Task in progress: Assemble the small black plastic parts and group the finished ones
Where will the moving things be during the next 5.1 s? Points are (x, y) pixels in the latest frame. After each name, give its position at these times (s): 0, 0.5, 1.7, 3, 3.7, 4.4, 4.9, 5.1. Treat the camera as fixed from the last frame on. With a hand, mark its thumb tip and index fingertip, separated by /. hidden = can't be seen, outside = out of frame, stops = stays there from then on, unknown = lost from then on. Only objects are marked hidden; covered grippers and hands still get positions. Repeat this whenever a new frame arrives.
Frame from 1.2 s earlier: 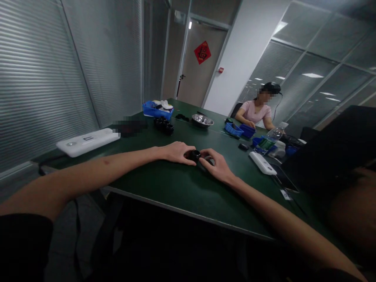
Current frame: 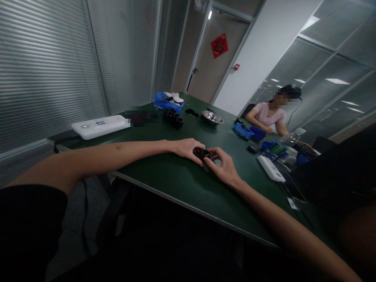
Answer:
right hand: (205, 158)/(206, 153) (203, 158)/(203, 151) (204, 160)/(200, 152) (202, 160)/(207, 147) (204, 158)/(208, 146) stops

